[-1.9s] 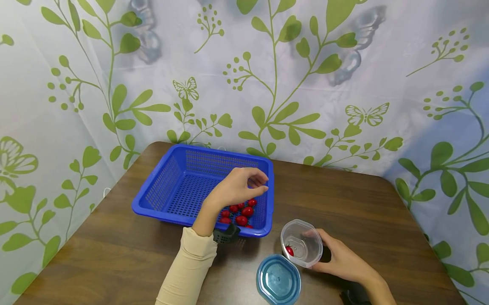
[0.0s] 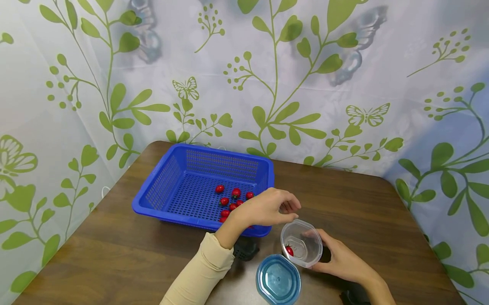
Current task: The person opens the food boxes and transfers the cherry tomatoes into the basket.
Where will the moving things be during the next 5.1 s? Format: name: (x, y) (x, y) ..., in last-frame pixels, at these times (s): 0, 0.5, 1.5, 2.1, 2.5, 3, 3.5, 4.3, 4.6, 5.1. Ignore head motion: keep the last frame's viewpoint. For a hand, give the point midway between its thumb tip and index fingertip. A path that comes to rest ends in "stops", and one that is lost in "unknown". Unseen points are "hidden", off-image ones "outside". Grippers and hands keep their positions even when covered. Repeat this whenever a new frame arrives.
red cherry tomato: (290, 251) (290, 251) (290, 251) hidden hidden hidden hidden hidden hidden (307, 251)
left hand: (301, 216) (310, 226) (319, 245) (318, 250) (315, 250) (313, 255) (311, 256) (309, 257) (312, 260) (313, 261)

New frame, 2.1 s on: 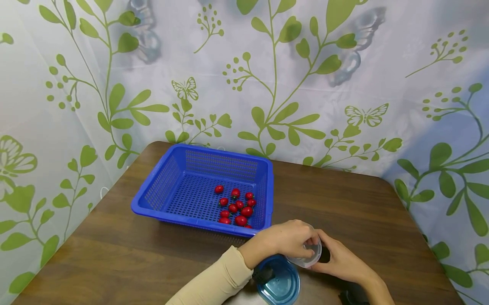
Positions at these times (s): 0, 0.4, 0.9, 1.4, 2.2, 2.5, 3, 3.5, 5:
red cherry tomato: hidden hidden hidden hidden hidden hidden (307, 251) (313, 246) (300, 219)
left hand: (317, 251) (314, 251) (313, 255) (310, 256) (309, 257) (311, 260) (312, 261) (319, 251) (307, 222)

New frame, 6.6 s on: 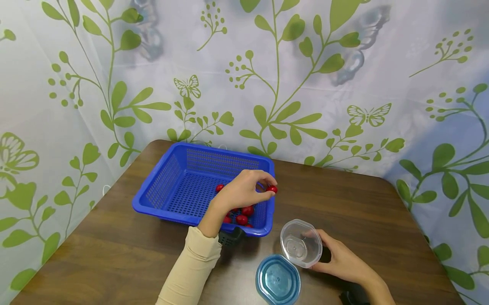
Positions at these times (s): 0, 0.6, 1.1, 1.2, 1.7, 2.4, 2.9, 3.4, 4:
red cherry tomato: (273, 189) (259, 180) (248, 177) (246, 176) (238, 178) hidden hidden hidden hidden
left hand: (278, 192) (264, 183) (254, 179) (251, 179) (243, 180) (242, 178) (244, 174) (243, 172) unknown

